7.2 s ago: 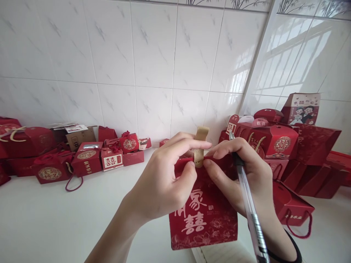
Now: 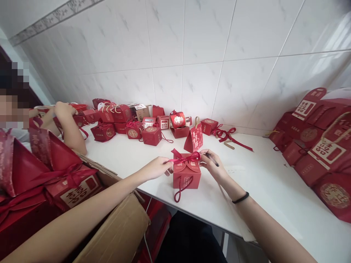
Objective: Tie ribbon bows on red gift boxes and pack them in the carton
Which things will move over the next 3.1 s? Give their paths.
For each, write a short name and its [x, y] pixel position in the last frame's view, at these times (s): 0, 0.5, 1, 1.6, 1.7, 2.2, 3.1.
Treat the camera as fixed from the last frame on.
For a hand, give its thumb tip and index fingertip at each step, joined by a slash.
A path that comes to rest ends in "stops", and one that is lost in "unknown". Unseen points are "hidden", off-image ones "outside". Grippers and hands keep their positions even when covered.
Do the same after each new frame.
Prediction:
clear pen with black grip: [212, 159] [213, 161] [210, 168] [220, 166] [219, 168] [212, 166] [214, 166]
left hand: [175, 165]/[174, 172] [170, 168]/[165, 175] [171, 157]/[173, 152] [174, 160]/[172, 164] [174, 161]/[171, 166] [173, 161]/[169, 169] [171, 164]/[165, 169]
right hand: [198, 155]/[201, 155] [201, 153]/[206, 154] [199, 154]/[203, 155] [198, 160]/[202, 161] [198, 157]/[202, 161] [196, 157]/[199, 163] [197, 160]/[201, 160]

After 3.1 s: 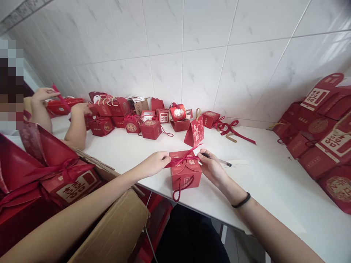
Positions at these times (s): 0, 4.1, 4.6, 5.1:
clear pen with black grip: [216, 159] [208, 169] [202, 169] [265, 161]
square red gift box with ribbon bow and cream label: [185, 171] [98, 215] hidden hidden
left hand: [171, 158]/[165, 163] [101, 224]/[99, 203] unknown
right hand: [198, 153]/[202, 154] [194, 164]/[196, 169] [193, 161]/[194, 163] [247, 149]/[244, 158]

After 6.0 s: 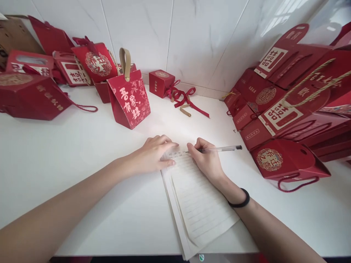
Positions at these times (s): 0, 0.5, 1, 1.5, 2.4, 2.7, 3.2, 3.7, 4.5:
clear pen with black grip: [216, 150] [215, 148] [216, 147] [225, 145] [215, 149] [216, 149] [224, 167] outside hidden
hexagonal red gift box with ribbon bow and cord handle: [32, 96] [32, 96] [32, 96] [32, 96] [27, 96] [31, 103] [71, 158] [120, 222] [115, 230]
left hand: [175, 161]/[179, 148] [174, 162]/[178, 153] [174, 162]/[178, 153] [174, 163]/[178, 153] [36, 98]/outside [30, 101]/outside outside unknown
right hand: [189, 145]/[199, 154] [190, 148]/[201, 154] [192, 148]/[201, 154] [199, 141]/[211, 150] [189, 144]/[198, 153] [189, 144]/[198, 154] [198, 145]/[193, 153] [155, 234]/[166, 214] unknown

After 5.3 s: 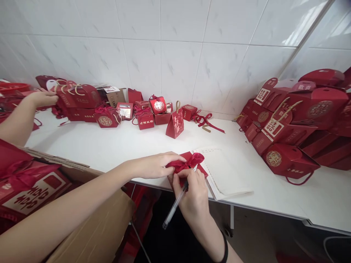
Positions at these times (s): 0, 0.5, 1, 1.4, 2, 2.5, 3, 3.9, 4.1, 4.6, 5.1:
clear pen with black grip: [180, 198] [192, 193] [188, 186] [189, 197] [184, 203] [185, 205] [187, 218] [197, 177] stops
hexagonal red gift box with ribbon bow and cord handle: [186, 171] [183, 175] [183, 174] [181, 177] [180, 178] [181, 177] [184, 180] [175, 177] [175, 175] [176, 175] [173, 179]
left hand: [174, 170]/[187, 164] [173, 164]/[187, 162] [174, 167]/[188, 165] [182, 169]/[181, 168] [183, 171]/[179, 172] [181, 171]/[177, 174] [183, 174]/[178, 176] [179, 164]/[176, 164] stops
right hand: [180, 174]/[178, 179] [187, 172]/[186, 170] [191, 170]/[186, 168] [186, 175]/[189, 181] [183, 180]/[184, 189] [183, 182]/[183, 197] [179, 191]/[186, 209] [198, 155]/[193, 156] [191, 156]/[190, 161] [188, 160]/[191, 155] [189, 156]/[192, 152]

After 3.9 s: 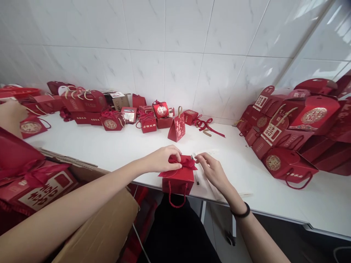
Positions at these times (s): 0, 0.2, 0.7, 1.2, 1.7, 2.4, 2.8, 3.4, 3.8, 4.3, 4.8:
right hand: [200, 156]/[195, 158] [193, 156]/[193, 162] [191, 160]/[193, 156] [191, 156]/[194, 153] [193, 160]/[196, 156] [186, 162]/[187, 159] [186, 158]/[191, 159] [191, 164]/[195, 173] [190, 169]/[188, 177] [195, 171]/[194, 182] [200, 174]/[197, 184]

